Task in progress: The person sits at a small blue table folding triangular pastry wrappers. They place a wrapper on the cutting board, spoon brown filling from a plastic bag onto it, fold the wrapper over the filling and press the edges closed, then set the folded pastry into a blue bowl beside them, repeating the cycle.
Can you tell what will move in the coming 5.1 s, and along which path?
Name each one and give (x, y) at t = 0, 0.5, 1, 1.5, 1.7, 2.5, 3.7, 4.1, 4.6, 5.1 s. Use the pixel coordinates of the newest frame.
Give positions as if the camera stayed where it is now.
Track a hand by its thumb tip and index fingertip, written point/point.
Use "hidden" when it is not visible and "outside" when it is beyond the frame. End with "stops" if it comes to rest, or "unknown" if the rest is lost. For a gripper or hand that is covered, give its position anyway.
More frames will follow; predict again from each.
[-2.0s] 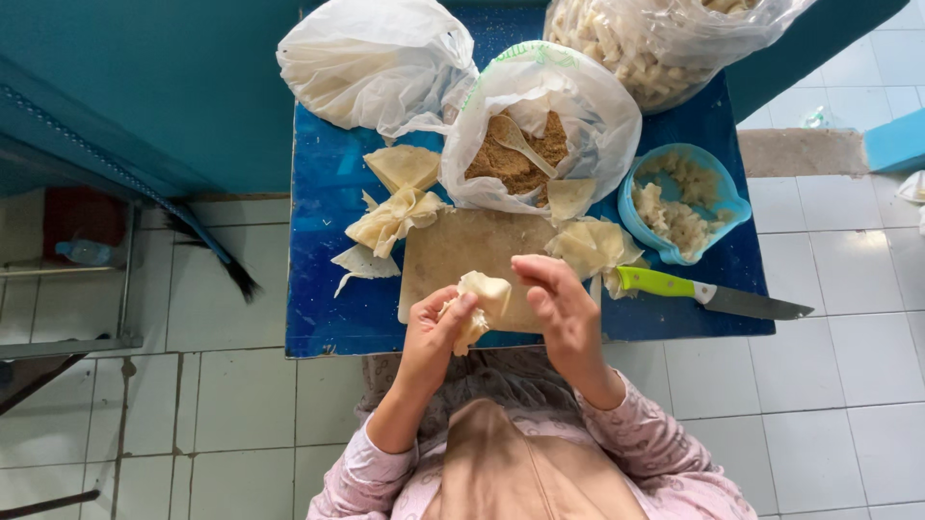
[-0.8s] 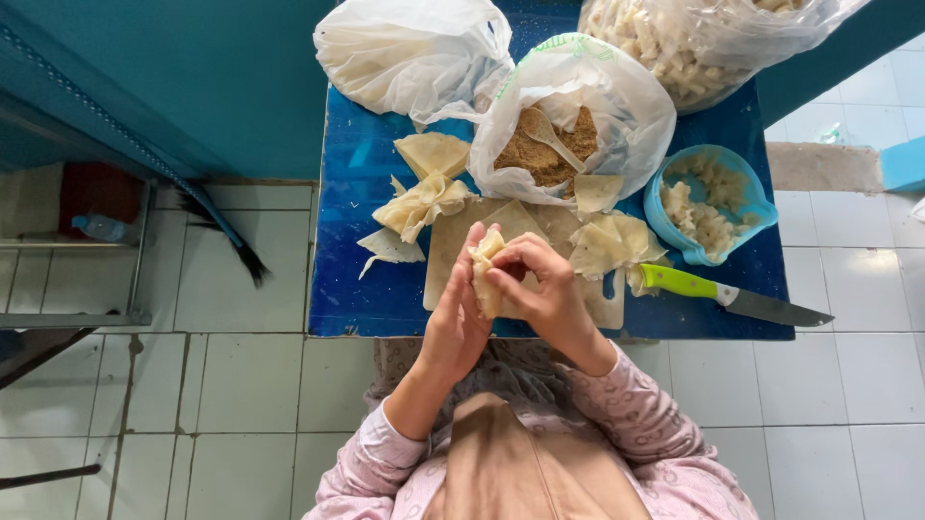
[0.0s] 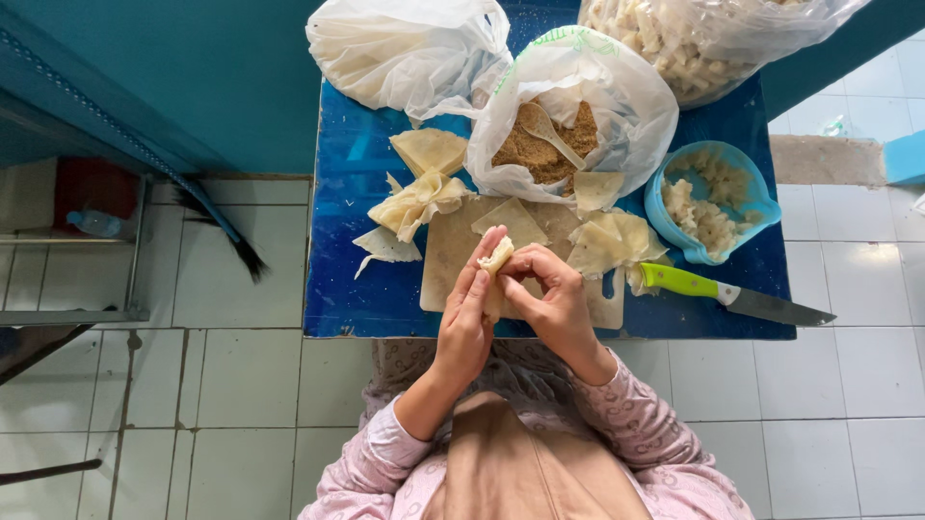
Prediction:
stack of pastry wrappers: (496, 269) (497, 261) (446, 284) (487, 323) (490, 310) hidden (481, 265) (438, 293) (483, 325) hidden
triangular pastry wrapper: hidden hidden (544, 262) (517, 283) (511, 276) (506, 234) (508, 227) stops
triangular pastry wrapper: hidden hidden hidden hidden hidden hidden hidden (527, 244) (510, 285) (506, 244)
left hand: (484, 273)/(496, 232) (505, 284)/(497, 225) (421, 269)/(424, 246) (501, 286)/(514, 274) (504, 289)/(504, 273) (485, 232)/(477, 229) (489, 285)/(462, 225) (428, 275)/(444, 244) (502, 283)/(507, 266) (482, 249)/(474, 243)
right hand: (503, 281)/(504, 272) (516, 281)/(508, 273) (577, 255)/(568, 246) (544, 277)/(528, 264) (531, 274)/(525, 269) (521, 237)/(532, 229) (508, 276)/(505, 271) (552, 248)/(549, 248) (532, 277)/(526, 273) (519, 243)/(531, 229)

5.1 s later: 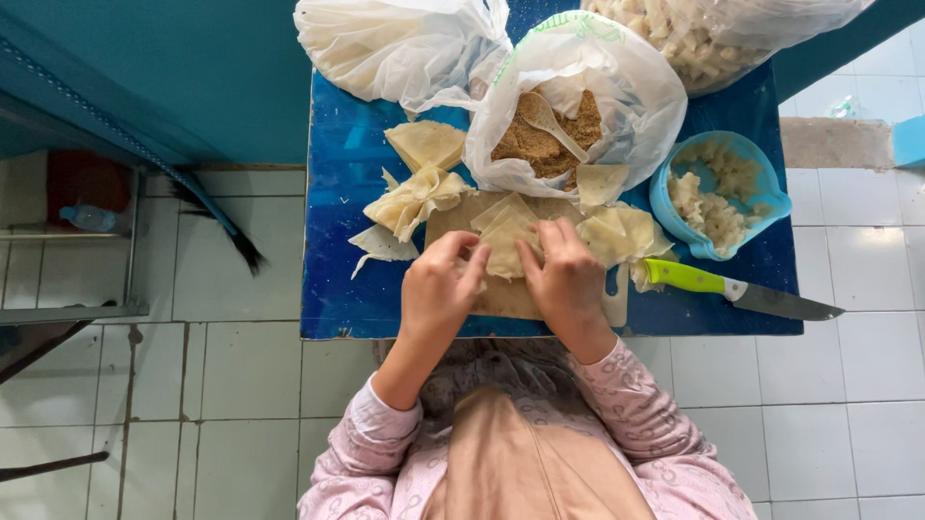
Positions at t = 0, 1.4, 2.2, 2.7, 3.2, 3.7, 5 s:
stack of pastry wrappers: hidden (437, 290) (484, 340) (485, 290) (492, 286) (479, 281) hidden
triangular pastry wrapper: hidden (524, 266) (510, 286) (609, 238) stops
left hand: (482, 251)/(474, 244) (423, 282)/(426, 244) (501, 294)/(504, 271) (457, 261)/(481, 236) (478, 292)/(468, 243) (484, 298)/(459, 245) (497, 287)/(496, 277)
right hand: (520, 244)/(532, 229) (541, 265)/(539, 262) (530, 286)/(528, 281) (619, 246)/(626, 225) (504, 294)/(503, 285) (504, 297)/(496, 292) (530, 277)/(530, 271)

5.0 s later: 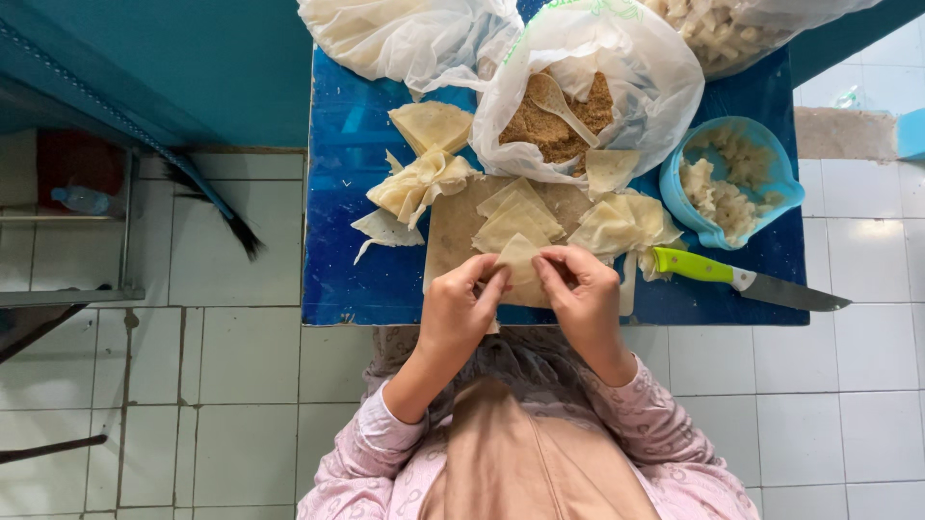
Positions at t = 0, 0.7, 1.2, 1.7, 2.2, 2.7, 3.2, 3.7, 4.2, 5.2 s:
stack of pastry wrappers: hidden (466, 267) (480, 270) (486, 271) (432, 292) (471, 338) (431, 270) (390, 199) (379, 232) (379, 232)
triangular pastry wrapper: hidden hidden hidden hidden (515, 258) (514, 279) (517, 273) (524, 272) stops
left hand: (505, 273)/(505, 263) (440, 251)/(441, 209) (475, 285)/(445, 228) (489, 285)/(453, 228) (410, 255)/(417, 239) (500, 290)/(512, 279) (506, 279)/(502, 260) (431, 214)/(405, 181) (466, 236)/(447, 200) (493, 297)/(493, 268)
right hand: (538, 263)/(539, 257) (503, 286)/(512, 274) (493, 282)/(493, 272) (505, 268)/(505, 263) (553, 252)/(550, 245) (546, 273)/(535, 256) (536, 266)/(536, 252) (570, 255)/(573, 241) (726, 252)/(733, 238) (582, 267)/(516, 246)

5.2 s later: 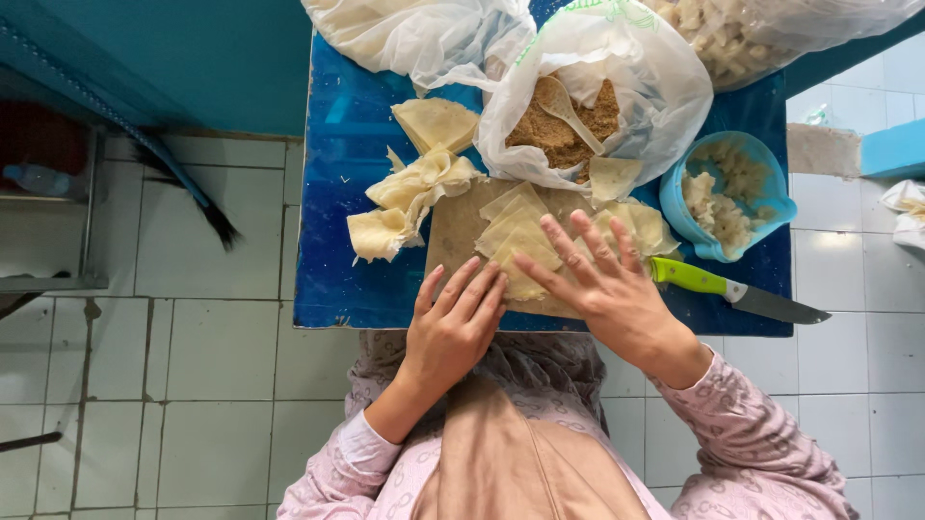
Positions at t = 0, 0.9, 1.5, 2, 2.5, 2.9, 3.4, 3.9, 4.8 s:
left hand: (499, 306)/(501, 277) (497, 270)/(498, 242) (496, 255)/(496, 226) (495, 253)/(495, 226) (498, 255)/(497, 230) (502, 260)/(506, 233) (500, 263)/(501, 233) (513, 275)/(504, 275) (497, 264)/(493, 251)
right hand: (588, 278)/(524, 254) (569, 264)/(510, 221) (564, 232)/(514, 200) (567, 224)/(509, 199) (601, 215)/(572, 196) (718, 295)/(726, 239) (718, 307)/(712, 277) (598, 151)/(623, 120) (648, 220)/(645, 195)

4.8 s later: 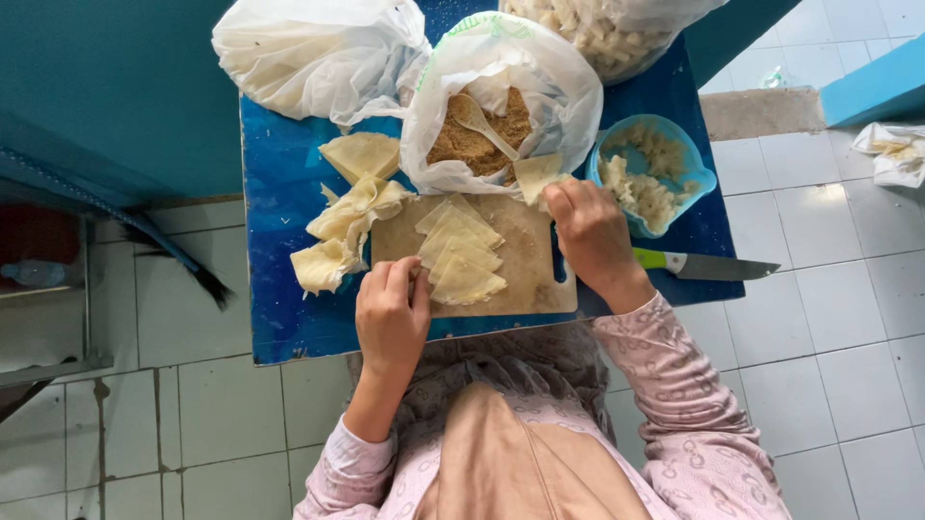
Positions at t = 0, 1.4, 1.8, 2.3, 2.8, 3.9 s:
triangular pastry wrapper: (468, 285) (468, 285) (468, 285) (520, 288) stops
translucent plastic spoon: (478, 123) (478, 123) (482, 120) (479, 117) (552, 220) (553, 215)
left hand: (424, 273)/(416, 261) (490, 296)/(472, 288) (501, 299)/(491, 298) (492, 295)/(490, 283) (489, 297)/(485, 275) (496, 291)/(489, 263)
right hand: (558, 207)/(546, 185) (538, 219)/(543, 215) (507, 141)/(516, 142) (507, 105)/(499, 106) (612, 223)/(604, 217) (607, 225)/(601, 218)

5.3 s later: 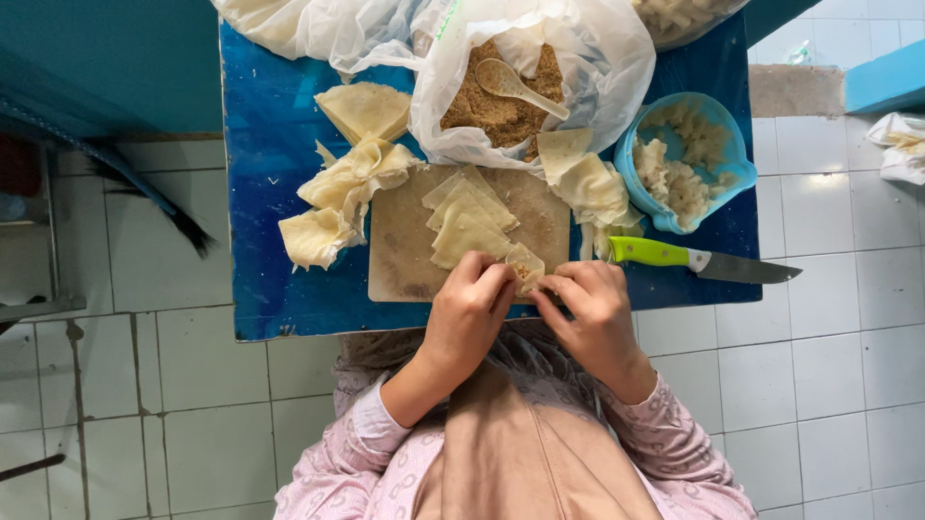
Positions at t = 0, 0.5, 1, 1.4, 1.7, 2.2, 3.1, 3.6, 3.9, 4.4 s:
left hand: (514, 285)/(509, 276) (511, 288)/(517, 266) (509, 305)/(515, 282) (519, 281)/(512, 273) (515, 296)/(513, 279) (519, 270)/(511, 264) (522, 290)/(529, 264) (518, 276)/(512, 268) (511, 292)/(512, 273) (512, 274)/(516, 262)
right hand: (539, 295)/(548, 284) (529, 291)/(533, 278) (540, 284)/(548, 282) (538, 284)/(547, 281) (539, 288)/(540, 276) (540, 270)/(550, 264) (541, 286)/(545, 277) (540, 277)/(545, 267) (539, 286)/(540, 271) (540, 268)/(544, 258)

